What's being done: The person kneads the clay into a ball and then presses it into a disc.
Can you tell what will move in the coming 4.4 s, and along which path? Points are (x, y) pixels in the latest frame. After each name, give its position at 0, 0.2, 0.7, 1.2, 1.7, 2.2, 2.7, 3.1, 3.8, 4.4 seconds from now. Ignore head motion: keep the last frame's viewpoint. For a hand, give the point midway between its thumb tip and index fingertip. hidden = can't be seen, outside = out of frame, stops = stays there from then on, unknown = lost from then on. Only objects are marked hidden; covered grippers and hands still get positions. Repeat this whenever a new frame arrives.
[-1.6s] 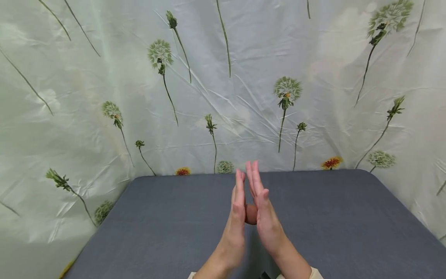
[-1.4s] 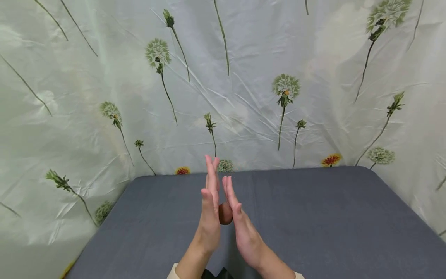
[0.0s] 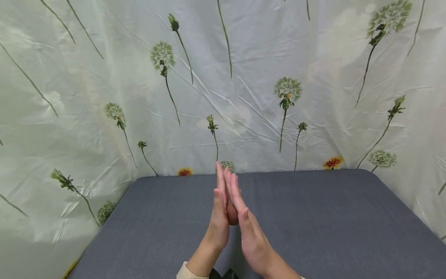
reddish-brown clay lump: (233, 215) (249, 214) (224, 217) (251, 215) (224, 218) (256, 215) (227, 218) (253, 216) (241, 217) (219, 220)
left hand: (213, 172) (232, 181) (202, 172) (234, 182) (201, 170) (238, 187) (206, 171) (234, 185) (222, 179) (194, 171)
right hand: (237, 189) (254, 176) (230, 192) (257, 175) (230, 194) (261, 172) (229, 197) (257, 175) (247, 184) (227, 197)

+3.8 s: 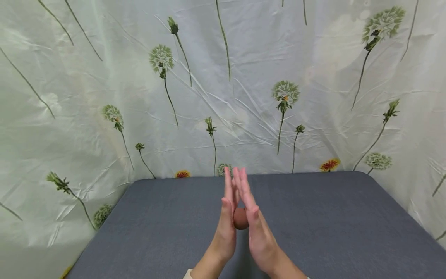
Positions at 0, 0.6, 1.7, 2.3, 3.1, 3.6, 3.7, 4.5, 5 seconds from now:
reddish-brown clay lump: (240, 219) (218, 221) (222, 219) (232, 220) (258, 218) (228, 221) (234, 220) (222, 220) (255, 217)
left hand: (221, 180) (194, 172) (198, 170) (207, 180) (238, 191) (205, 174) (215, 177) (199, 171) (232, 187)
right hand: (247, 185) (226, 198) (226, 199) (239, 190) (263, 174) (231, 197) (239, 192) (226, 200) (261, 174)

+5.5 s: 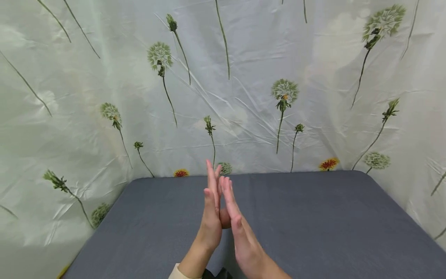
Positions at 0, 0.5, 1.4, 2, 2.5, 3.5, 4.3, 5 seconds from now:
reddish-brown clay lump: (225, 219) (239, 219) (262, 220) (231, 220) (236, 219) (225, 222) (220, 222) (237, 219)
left hand: (203, 172) (216, 183) (240, 192) (208, 176) (212, 181) (203, 174) (200, 170) (210, 177)
right hand: (230, 195) (245, 180) (272, 174) (240, 197) (245, 186) (235, 201) (232, 202) (244, 184)

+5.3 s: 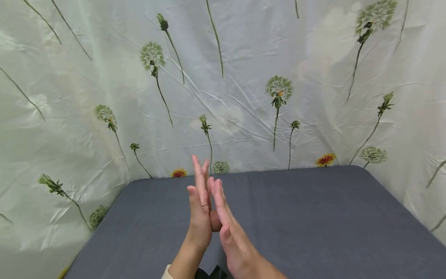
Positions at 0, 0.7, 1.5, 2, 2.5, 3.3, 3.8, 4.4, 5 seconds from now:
reddish-brown clay lump: (215, 221) (215, 221) (233, 221) (231, 222) (223, 223) (235, 222) (236, 222) (214, 224) (227, 222)
left hand: (188, 169) (188, 170) (206, 181) (210, 178) (198, 178) (211, 183) (215, 181) (185, 172) (200, 181)
right hand: (221, 199) (221, 195) (239, 182) (236, 190) (231, 188) (241, 180) (244, 186) (222, 201) (235, 186)

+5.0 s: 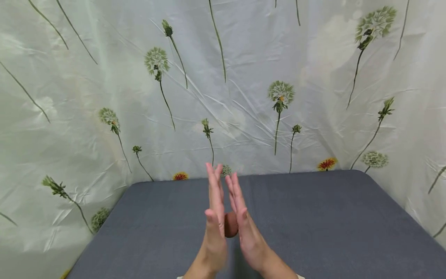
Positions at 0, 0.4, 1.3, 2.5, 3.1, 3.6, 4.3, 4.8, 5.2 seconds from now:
reddish-brown clay lump: (231, 225) (237, 226) (253, 224) (224, 222) (245, 222) (207, 224) (217, 216) (249, 210) (266, 222)
left hand: (204, 183) (213, 184) (229, 192) (196, 181) (220, 189) (173, 175) (164, 166) (207, 178) (226, 208)
right hand: (238, 189) (245, 194) (259, 178) (234, 192) (251, 183) (208, 210) (209, 214) (244, 209) (260, 223)

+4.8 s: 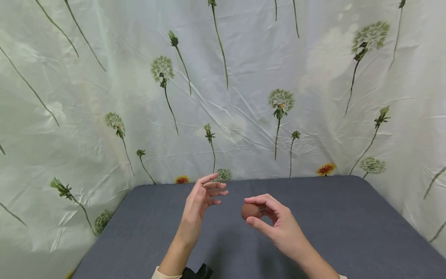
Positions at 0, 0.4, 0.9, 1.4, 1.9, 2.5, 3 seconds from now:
reddish-brown clay lump: (250, 212) (267, 224) (281, 240) (287, 249) (291, 250) hidden hidden
left hand: (210, 181) (228, 211) (224, 229) (222, 239) (221, 240) (212, 231) (207, 224)
right hand: (245, 211) (261, 225) (278, 239) (284, 250) (280, 247) (248, 236) (241, 238)

